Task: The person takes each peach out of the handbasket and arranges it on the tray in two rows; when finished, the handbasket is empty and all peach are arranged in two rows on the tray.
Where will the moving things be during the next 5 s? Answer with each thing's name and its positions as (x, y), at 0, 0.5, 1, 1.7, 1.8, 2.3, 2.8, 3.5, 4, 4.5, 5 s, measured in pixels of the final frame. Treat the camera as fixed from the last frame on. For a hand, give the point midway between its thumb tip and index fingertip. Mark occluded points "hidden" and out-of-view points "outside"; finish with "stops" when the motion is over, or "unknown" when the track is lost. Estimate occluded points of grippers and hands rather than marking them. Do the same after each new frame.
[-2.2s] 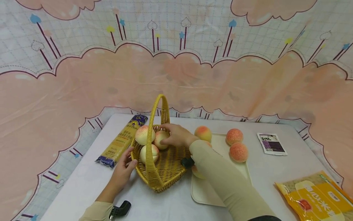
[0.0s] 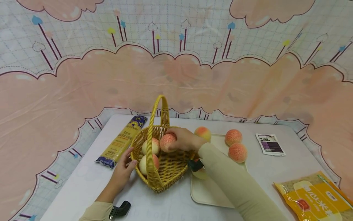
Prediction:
speckled pink and cream peach: (168, 143) (174, 145) (184, 149) (202, 155) (205, 156) (216, 160) (227, 163) (236, 168) (239, 169) stops
right hand: (163, 141) (169, 141) (179, 145) (199, 152) (201, 153) (212, 157) (223, 160) (233, 164) (237, 166) stops

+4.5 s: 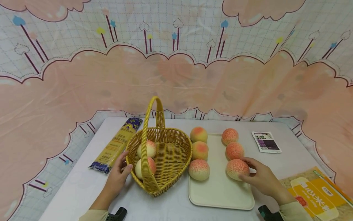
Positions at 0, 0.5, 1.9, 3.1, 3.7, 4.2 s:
right hand: (235, 166) (234, 167) (235, 166) (236, 166) (237, 160) (225, 155)

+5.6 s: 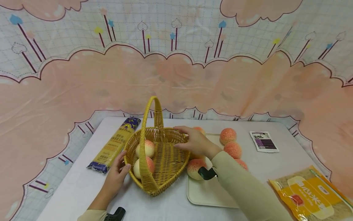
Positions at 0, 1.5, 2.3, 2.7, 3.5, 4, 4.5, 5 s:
right hand: (170, 136) (142, 142) (142, 144) (145, 143) (145, 147) (144, 146) (147, 144) (142, 145)

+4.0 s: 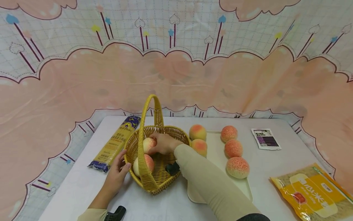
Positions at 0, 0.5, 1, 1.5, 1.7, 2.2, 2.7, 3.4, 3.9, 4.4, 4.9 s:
rosy red and cream peach: (149, 146) (144, 147) (141, 148) (143, 149) (143, 149) (143, 149) (143, 149) (143, 149) (143, 148) (146, 144) (154, 143)
right hand: (144, 145) (147, 142) (142, 144) (141, 146) (141, 147) (141, 146) (139, 145) (139, 147) (140, 144) (142, 142) (151, 139)

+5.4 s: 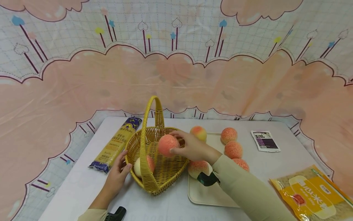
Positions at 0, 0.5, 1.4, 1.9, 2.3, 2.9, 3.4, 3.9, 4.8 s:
rosy red and cream peach: (169, 146) (183, 154) (201, 168) (207, 176) (207, 184) (205, 189) (204, 190) (202, 190) (199, 189)
right hand: (165, 142) (181, 151) (200, 164) (204, 173) (205, 181) (203, 186) (202, 186) (202, 186) (200, 183)

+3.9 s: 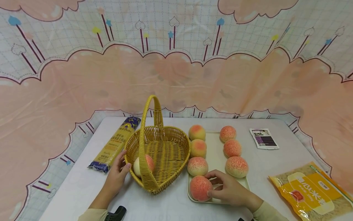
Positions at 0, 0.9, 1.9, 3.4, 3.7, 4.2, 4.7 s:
right hand: (202, 184) (199, 181) (198, 182) (198, 162) (189, 154) (172, 146) (157, 147)

